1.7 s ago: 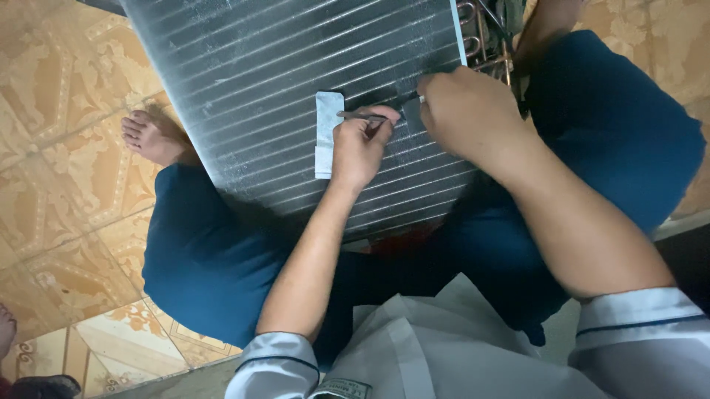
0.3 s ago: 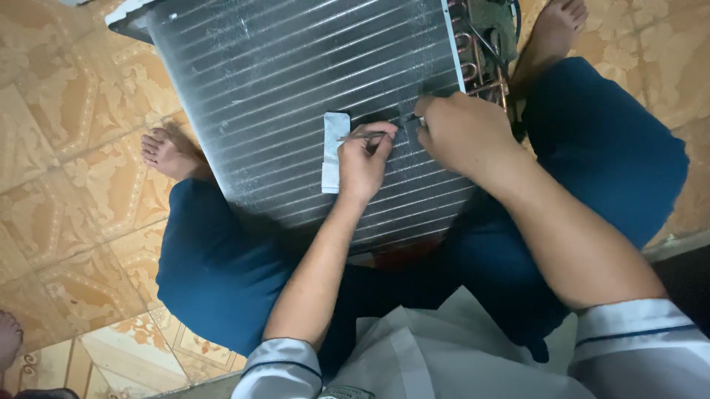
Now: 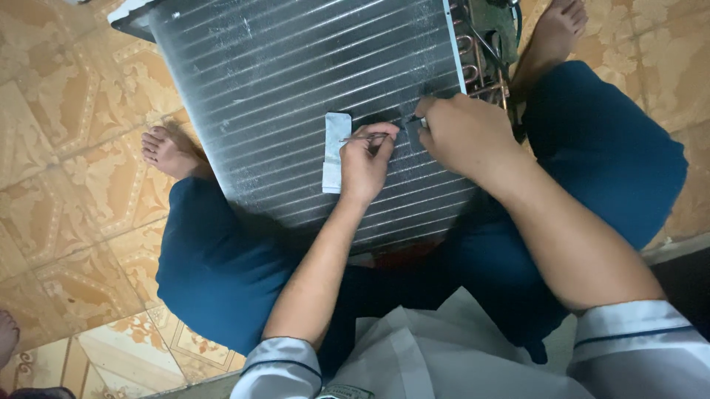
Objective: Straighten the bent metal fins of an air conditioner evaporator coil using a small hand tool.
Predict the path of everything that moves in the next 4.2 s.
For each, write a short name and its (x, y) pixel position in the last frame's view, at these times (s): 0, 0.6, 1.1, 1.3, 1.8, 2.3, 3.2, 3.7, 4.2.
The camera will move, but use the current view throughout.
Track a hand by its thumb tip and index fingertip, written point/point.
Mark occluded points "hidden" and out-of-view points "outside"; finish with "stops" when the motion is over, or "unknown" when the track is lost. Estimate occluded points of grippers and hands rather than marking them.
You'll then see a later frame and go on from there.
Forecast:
small dark blade tool: (416, 120) (415, 116) (417, 118) (418, 117) (416, 111) (416, 106) (417, 108) (416, 106) (415, 102)
right hand: (428, 122)/(430, 123) (426, 126)/(429, 118) (430, 122)/(435, 125) (432, 122)/(433, 117) (432, 115)/(432, 116) (430, 112)/(428, 108) (432, 116)/(427, 103) stops

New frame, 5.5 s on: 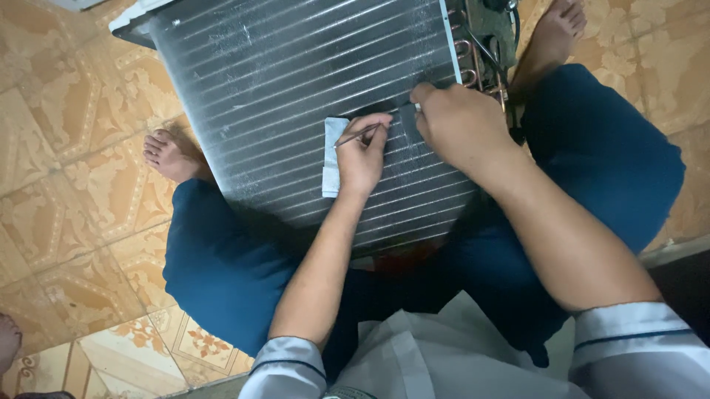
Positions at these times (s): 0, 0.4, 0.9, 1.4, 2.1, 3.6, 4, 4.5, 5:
small dark blade tool: (412, 105) (411, 105) (412, 105) (418, 110) (412, 111) (412, 136) stops
left hand: (385, 130)/(391, 122) (385, 130)/(393, 122) (386, 129)/(392, 122) (389, 135)/(394, 126) (388, 144)/(395, 134) stops
right hand: (421, 109)/(422, 100) (423, 110)/(421, 101) (420, 110)/(422, 107) (427, 110)/(433, 115) (424, 111)/(434, 122) (429, 126)/(434, 127) (430, 133)/(437, 128) (426, 134)/(436, 132) (429, 139)/(435, 136)

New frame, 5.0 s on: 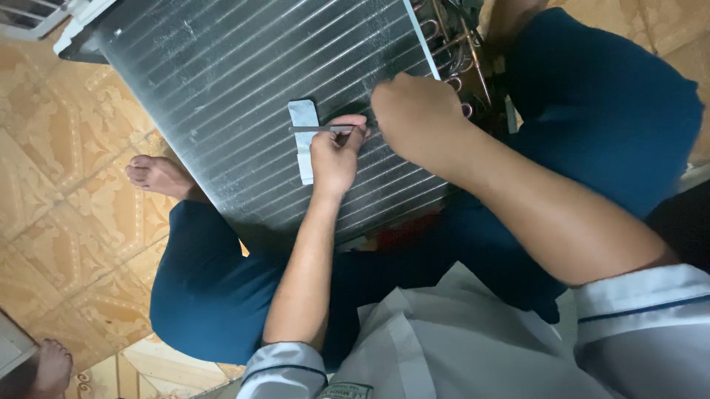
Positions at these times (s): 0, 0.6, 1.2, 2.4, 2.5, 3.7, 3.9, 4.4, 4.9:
small dark blade tool: (374, 126) (374, 120) (373, 122) (370, 111) (369, 109) (364, 106) (364, 99) stops
left hand: (360, 131)/(363, 124) (356, 127)/(360, 120) (355, 125)/(359, 117) (353, 125)/(357, 114) (353, 125)/(358, 115) (353, 124)/(359, 112) (351, 116)/(356, 106) stops
right hand: (393, 122)/(399, 117) (394, 119)/(402, 117) (389, 118)/(403, 117) (385, 94)/(397, 111) (386, 90)/(397, 109) (381, 101)/(391, 117) (382, 98)/(391, 111) stops

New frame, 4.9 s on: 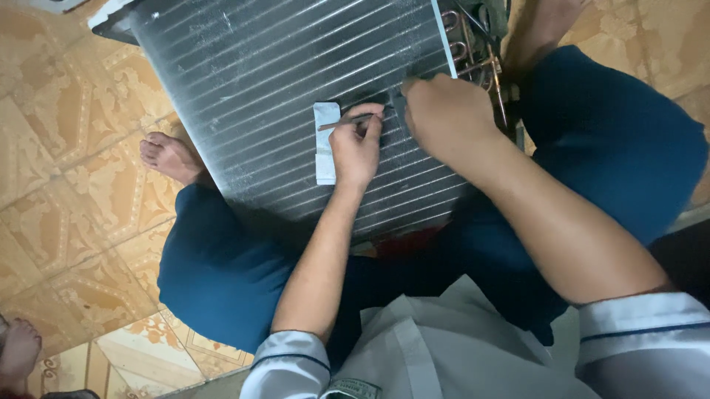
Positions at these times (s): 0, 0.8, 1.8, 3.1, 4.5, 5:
right hand: (419, 98)/(425, 116) (413, 96)/(412, 100) (412, 97)/(406, 97) (411, 102)/(405, 92) stops

